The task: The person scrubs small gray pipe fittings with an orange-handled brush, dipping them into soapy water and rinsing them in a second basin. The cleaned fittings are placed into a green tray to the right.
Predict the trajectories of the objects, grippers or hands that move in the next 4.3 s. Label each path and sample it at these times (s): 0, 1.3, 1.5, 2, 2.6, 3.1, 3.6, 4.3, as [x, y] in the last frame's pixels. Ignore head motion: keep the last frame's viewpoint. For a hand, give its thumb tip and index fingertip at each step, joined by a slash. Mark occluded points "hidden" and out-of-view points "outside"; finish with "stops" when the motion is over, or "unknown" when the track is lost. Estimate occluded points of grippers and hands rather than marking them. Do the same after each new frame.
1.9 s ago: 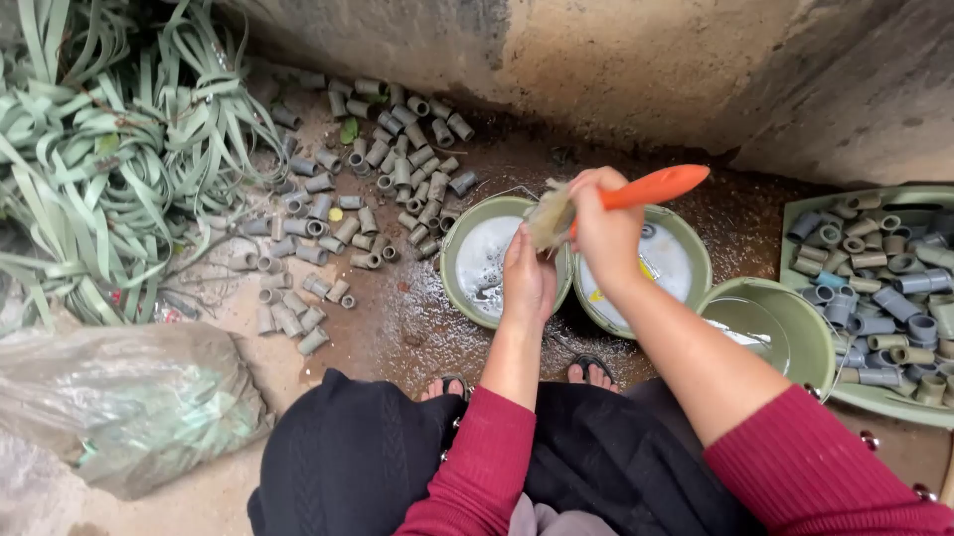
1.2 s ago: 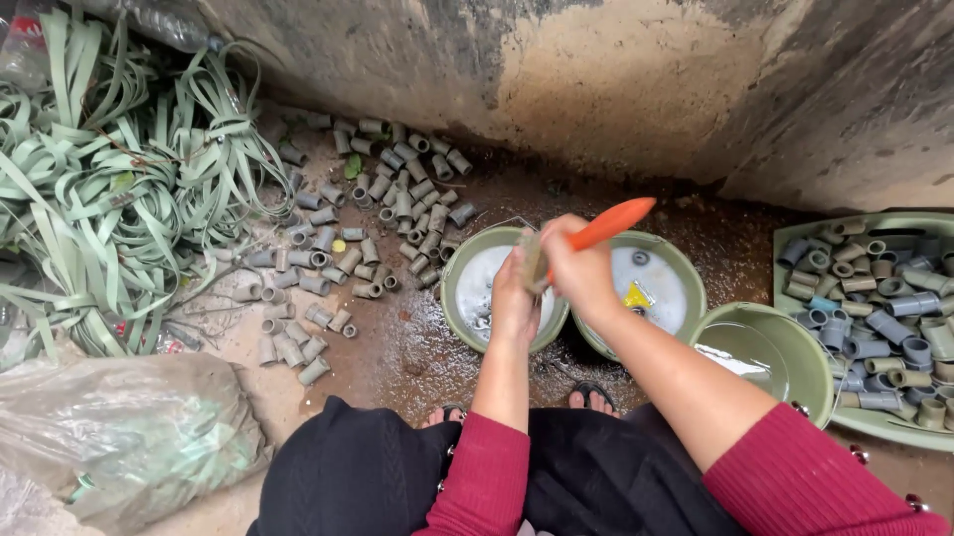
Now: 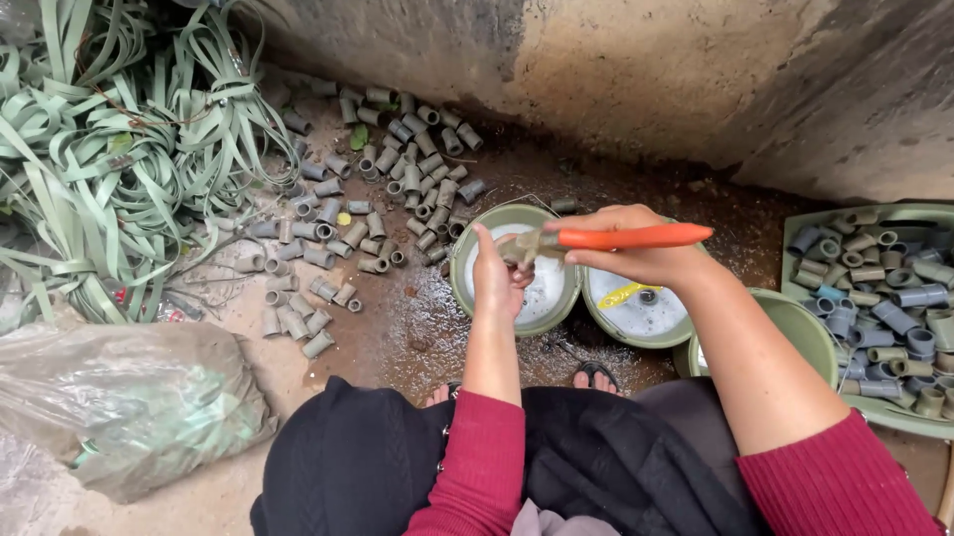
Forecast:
orange-handled paintbrush: [604, 240] [593, 268] [580, 258] [575, 245] [584, 220] [564, 268] [589, 232] [582, 246]
small gray pipe fitting: [511, 252] [527, 251] [523, 234] [514, 234] [503, 221] [506, 230] [502, 212] [515, 220]
left hand: [471, 229]/[521, 243] [511, 219]/[538, 254] [502, 217]/[536, 235] [487, 214]/[523, 240] [479, 217]/[508, 220] [488, 218]/[531, 206] [496, 218]/[515, 198] [512, 219]/[509, 199]
right hand: [569, 256]/[547, 229] [561, 252]/[542, 234] [557, 229]/[546, 206] [550, 234]/[540, 216] [562, 229]/[558, 205] [532, 255]/[519, 242] [531, 243]/[539, 221] [563, 241]/[546, 213]

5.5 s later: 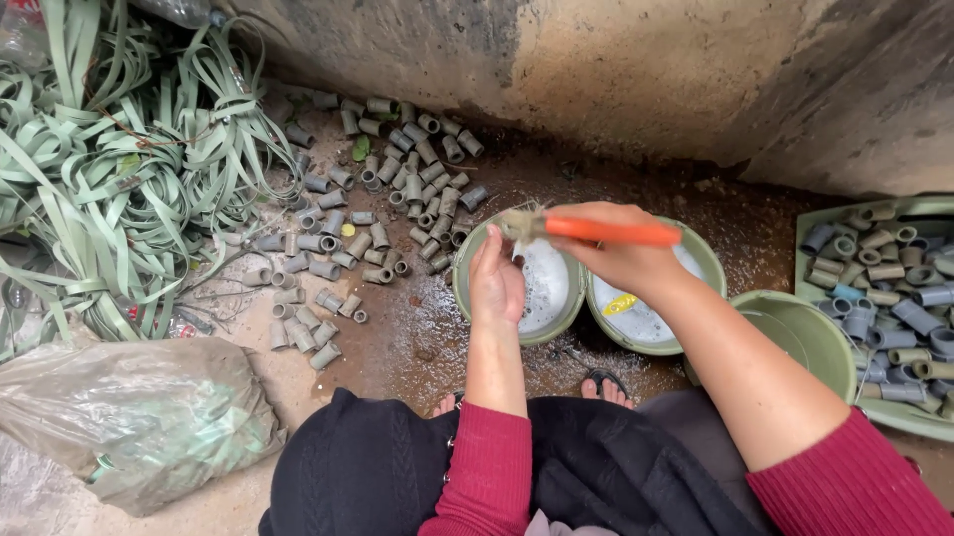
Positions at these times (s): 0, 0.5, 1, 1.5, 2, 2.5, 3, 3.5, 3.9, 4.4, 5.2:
orange-handled paintbrush: [592, 229] [590, 248] [623, 196] [597, 198] [606, 188] [578, 218] [563, 245] [553, 241] [611, 229] [604, 215] [617, 203]
small gray pipe fitting: [511, 225] [515, 236] [522, 248] [514, 237] [504, 222] [499, 228] [491, 245] [510, 249] [518, 247] [529, 251] [530, 245]
left hand: [488, 223]/[507, 217] [511, 232]/[516, 222] [532, 256]/[514, 245] [516, 281]/[517, 286] [486, 219]/[506, 218] [473, 225]/[507, 222] [481, 229]/[512, 235] [492, 239]/[512, 257] [499, 233]/[523, 249] [521, 235]/[525, 261] [516, 231]/[520, 257]
right hand: [552, 242]/[547, 215] [563, 240]/[550, 223] [574, 199]/[579, 217] [556, 217]/[557, 225] [569, 195]/[577, 197] [550, 226]/[548, 200] [526, 264]/[516, 238] [548, 252]/[539, 238] [583, 232]/[568, 210] [587, 216]/[581, 196] [565, 227]/[574, 196]

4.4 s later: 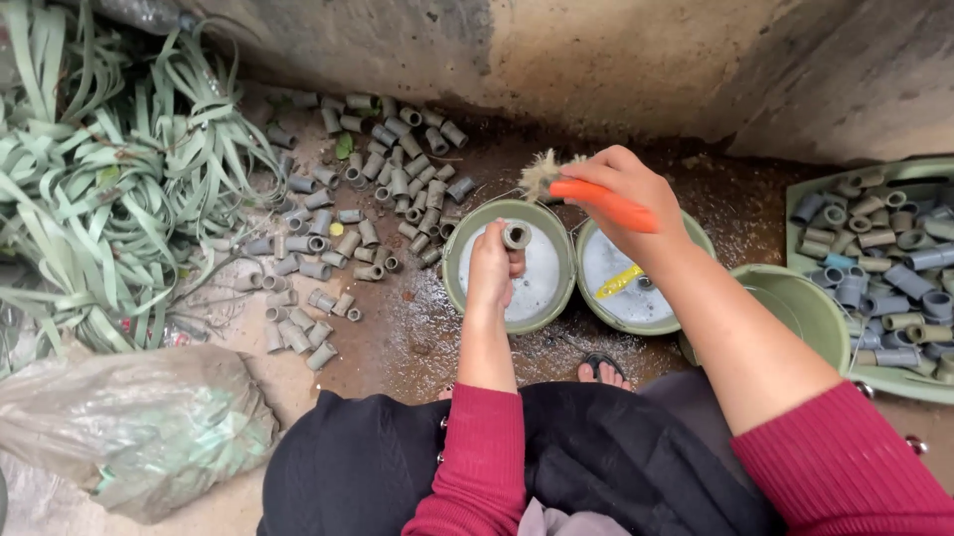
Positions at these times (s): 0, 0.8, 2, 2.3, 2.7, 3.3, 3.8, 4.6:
orange-handled paintbrush: [587, 194] [599, 181] [621, 163] [610, 170] [592, 177] [586, 181] [591, 182] [558, 208]
small gray pipe fitting: [516, 235] [516, 228] [651, 294] hidden hidden hidden hidden hidden
small gray pipe fitting: hidden hidden hidden hidden hidden hidden [479, 264] [501, 218]
left hand: [506, 219]/[511, 245] [501, 216]/[506, 241] [566, 255]/[567, 264] [494, 277]/[490, 270] [514, 294]/[507, 286] [519, 297]/[516, 296] [491, 263]/[495, 275] [506, 223]/[489, 207]
right hand: [570, 196]/[562, 175] [548, 208]/[555, 176] [576, 173]/[592, 157] [565, 182]/[576, 167] [548, 190]/[559, 174] [542, 199]/[552, 180] [558, 199]/[568, 182] [539, 235]/[540, 233]

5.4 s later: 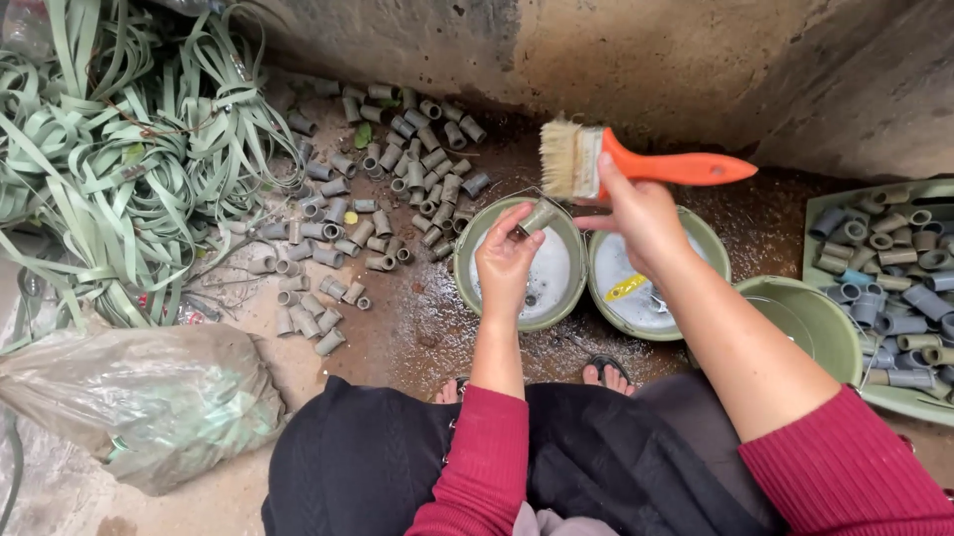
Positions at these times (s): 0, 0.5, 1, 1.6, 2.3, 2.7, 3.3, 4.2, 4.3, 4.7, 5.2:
orange-handled paintbrush: [638, 167] [610, 179] [627, 172] [633, 166] [583, 192] [571, 221] [595, 195] [607, 169] [614, 161] [641, 155] [591, 182]
small gray pipe fitting: [535, 219] [560, 220] [576, 210] [579, 199] [604, 251] [605, 269] [627, 242] [584, 220] [575, 207] [523, 201] [517, 207]
left hand: [546, 232]/[527, 205] [536, 227]/[529, 198] [509, 251]/[461, 225] [493, 225]/[485, 191] [485, 226]/[496, 183] [487, 217]/[512, 181] [533, 243]/[532, 251] [521, 233]/[487, 193] [547, 222]/[550, 207] [516, 212]/[508, 187] [524, 221]/[514, 197]
right hand: [599, 151]/[597, 170] [578, 169]/[567, 188] [596, 151]/[583, 173] [601, 150]/[593, 173] [557, 198]/[558, 221] [547, 243]/[546, 243] [577, 201]/[576, 218] [570, 150]/[567, 181] [579, 142]/[572, 172] [595, 160]/[599, 146] [556, 191]/[549, 162]

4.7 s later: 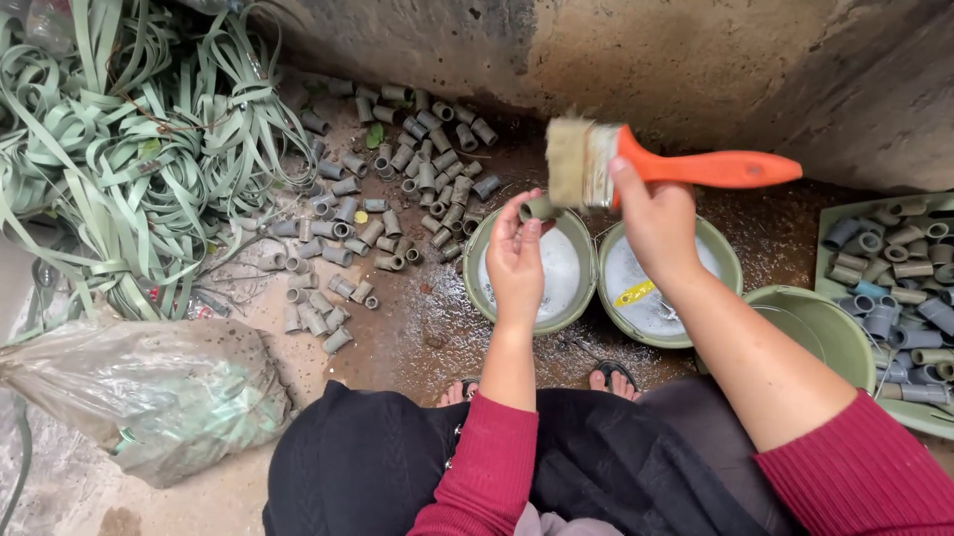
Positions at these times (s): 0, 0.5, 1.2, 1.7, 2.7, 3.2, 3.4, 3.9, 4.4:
orange-handled paintbrush: [659, 168] [608, 193] [671, 167] [599, 214] [592, 214] [622, 199] [622, 210] [627, 212] [648, 205]
small gray pipe fitting: [540, 210] [532, 215] [587, 232] [550, 231] [544, 219] [537, 221] [550, 217] [562, 214] [573, 227]
left hand: [532, 220]/[525, 195] [539, 230]/[530, 205] [572, 232]/[574, 208] [552, 219]/[556, 203] [543, 224]/[553, 205] [535, 223]/[541, 198] [553, 228]/[551, 208] [558, 221]/[565, 205] [555, 215]/[586, 207]
right hand: [613, 171]/[617, 158] [573, 201]/[567, 172] [634, 168]/[627, 160] [558, 223]/[551, 182] [572, 224]/[557, 201] [579, 199]/[577, 182] [577, 208]/[569, 186] [587, 212]/[576, 189] [610, 194]/[613, 170]

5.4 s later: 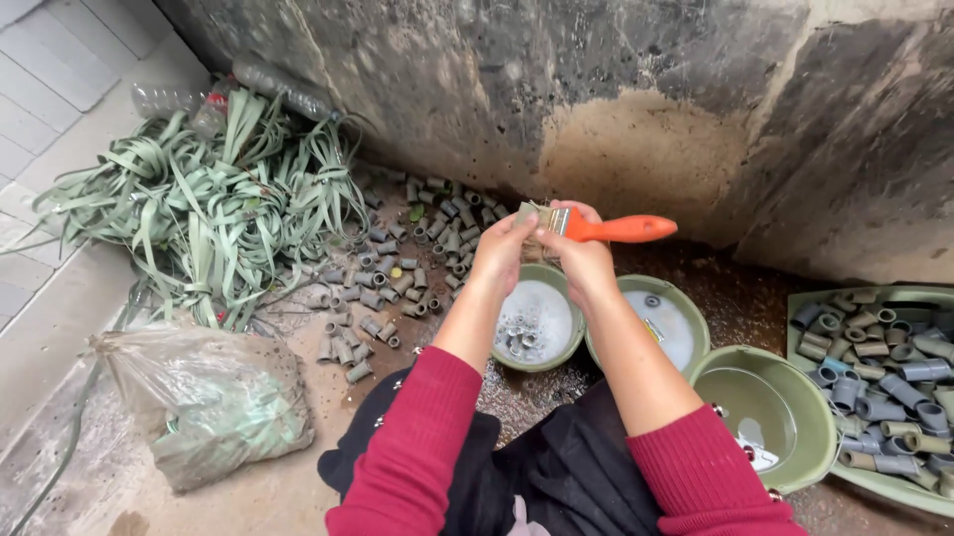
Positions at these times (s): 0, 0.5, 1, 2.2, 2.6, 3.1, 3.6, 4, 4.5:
orange-handled paintbrush: [592, 229] [567, 226] [568, 225] [592, 226] [593, 232] [584, 230] [599, 215] [556, 245] [576, 231]
small gray pipe fitting: [528, 217] [499, 210] [502, 216] [521, 227] [525, 229] [521, 229] [512, 228] [498, 236] [515, 231]
left hand: [537, 209]/[530, 211] [508, 216]/[503, 210] [510, 221]/[507, 215] [518, 218]/[523, 216] [544, 234]/[535, 222] [521, 218]/[527, 220] [499, 215]/[520, 216] [481, 207]/[508, 235] [511, 211]/[522, 211]
right hand: [535, 233]/[561, 206] [521, 235]/[534, 208] [518, 227]/[537, 213] [547, 211]/[561, 198] [546, 226]/[559, 211] [534, 220]/[550, 205] [552, 199]/[564, 191] [508, 249]/[504, 232] [542, 229]/[546, 229]

